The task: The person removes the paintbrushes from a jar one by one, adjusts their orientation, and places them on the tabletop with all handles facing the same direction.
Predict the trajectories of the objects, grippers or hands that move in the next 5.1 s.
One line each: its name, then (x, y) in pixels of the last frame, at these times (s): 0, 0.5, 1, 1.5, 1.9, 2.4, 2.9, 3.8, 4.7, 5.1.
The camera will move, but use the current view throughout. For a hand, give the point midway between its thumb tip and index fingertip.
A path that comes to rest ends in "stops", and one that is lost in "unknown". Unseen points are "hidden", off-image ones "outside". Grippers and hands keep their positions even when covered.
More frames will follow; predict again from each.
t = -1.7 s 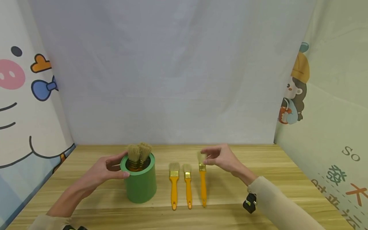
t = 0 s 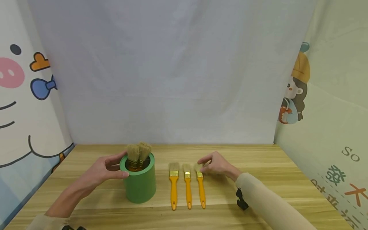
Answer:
right hand: (196, 165) (196, 165) (196, 165) (196, 165) (198, 161) (190, 157) (173, 162) (144, 162) (133, 157) (130, 157)

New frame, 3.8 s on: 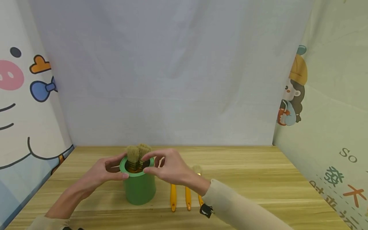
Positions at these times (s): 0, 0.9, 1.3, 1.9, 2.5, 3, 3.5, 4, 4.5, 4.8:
wide yellow-handled paintbrush: (133, 163) (130, 162) (129, 160) (129, 161) (131, 161) (135, 160) (138, 157) (142, 151) (147, 138) (156, 134)
right hand: (143, 163) (133, 159) (130, 159) (130, 157) (130, 157) (135, 146) (139, 141) (143, 134) (151, 120) (159, 116)

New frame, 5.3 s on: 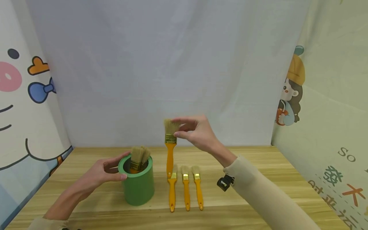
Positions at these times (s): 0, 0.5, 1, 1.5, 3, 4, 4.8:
wide yellow-handled paintbrush: (171, 146) (186, 161) (201, 172) (211, 180) (210, 184) stops
right hand: (171, 127) (185, 142) (199, 151) (207, 157) (206, 166) stops

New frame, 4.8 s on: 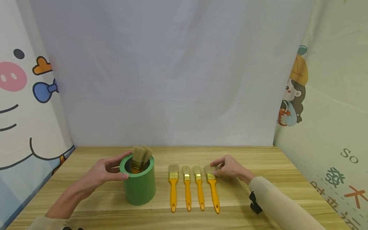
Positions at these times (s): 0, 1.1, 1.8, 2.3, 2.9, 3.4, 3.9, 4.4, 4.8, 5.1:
wide yellow-handled paintbrush: (212, 184) (211, 175) stops
right hand: (208, 167) (181, 163) (157, 164) (146, 164) (140, 160) (136, 159) (133, 158) (136, 158) (139, 151) (141, 147)

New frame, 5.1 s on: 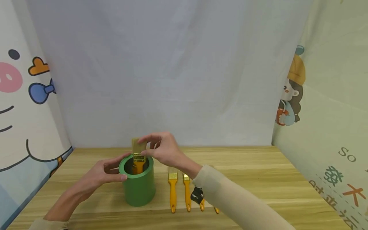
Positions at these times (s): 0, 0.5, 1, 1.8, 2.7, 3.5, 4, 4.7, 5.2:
wide yellow-handled paintbrush: (139, 160) (143, 153) (146, 144) (158, 139) (180, 159) (194, 172) (212, 179) (227, 185) (226, 186)
right hand: (140, 147) (144, 138) (149, 127) (161, 121) (179, 139) (191, 151) (206, 155) (219, 163) (218, 166)

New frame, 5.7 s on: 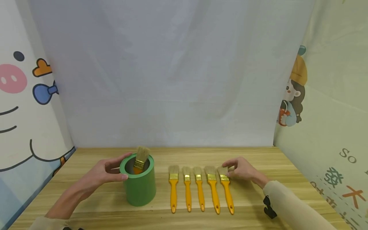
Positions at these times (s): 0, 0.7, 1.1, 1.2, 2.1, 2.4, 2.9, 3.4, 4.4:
right hand: (219, 168) (219, 167) (220, 165) (218, 161) (161, 162) (152, 159) (143, 158) (136, 158) (139, 154)

